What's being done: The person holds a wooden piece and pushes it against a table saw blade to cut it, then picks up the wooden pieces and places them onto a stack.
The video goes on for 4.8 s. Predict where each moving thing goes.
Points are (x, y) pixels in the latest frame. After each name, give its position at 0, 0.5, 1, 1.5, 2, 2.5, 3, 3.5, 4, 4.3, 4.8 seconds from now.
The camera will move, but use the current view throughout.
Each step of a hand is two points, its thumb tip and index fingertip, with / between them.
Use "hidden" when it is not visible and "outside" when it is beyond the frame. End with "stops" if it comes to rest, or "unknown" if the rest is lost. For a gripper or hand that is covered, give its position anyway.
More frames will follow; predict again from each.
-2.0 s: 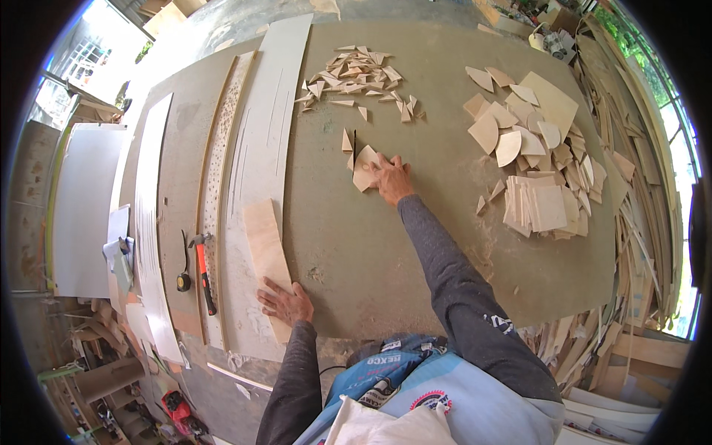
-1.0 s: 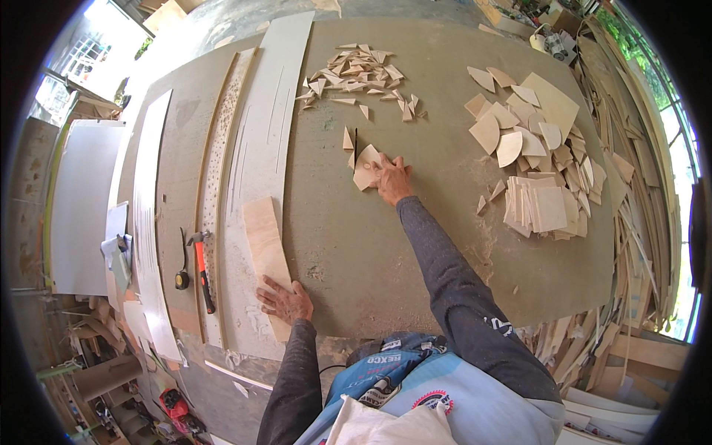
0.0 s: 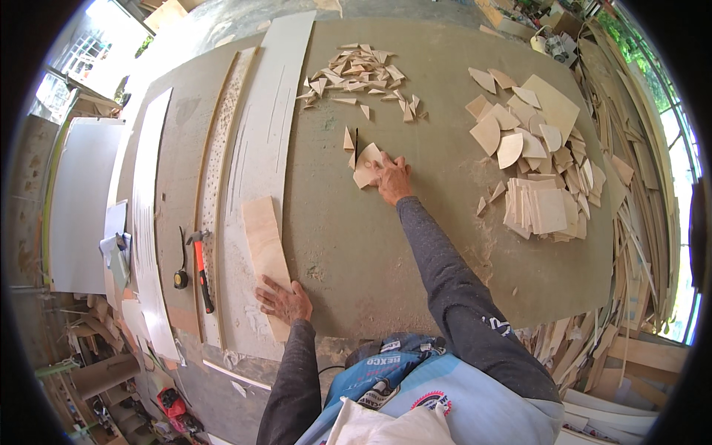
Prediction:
fan-shaped plywood piece: (368, 166) (369, 164) (370, 162) (371, 157) (372, 157) (372, 162) (371, 161) (370, 159) (371, 157) (379, 149) (413, 162)
rectangular plywood board: (267, 261) (266, 262) (266, 262) (267, 262) (267, 262) (268, 262) (266, 262) (265, 262) (265, 262) (264, 258) (308, 269)
right hand: (374, 184)/(373, 164) (373, 182)/(374, 163) (373, 179)/(374, 160) (372, 174)/(375, 156) (371, 173)/(376, 158) (372, 181)/(375, 163) (369, 178)/(376, 162) (368, 176)/(375, 163) (366, 172)/(375, 157) (366, 163)/(377, 150) (405, 175)/(417, 163)

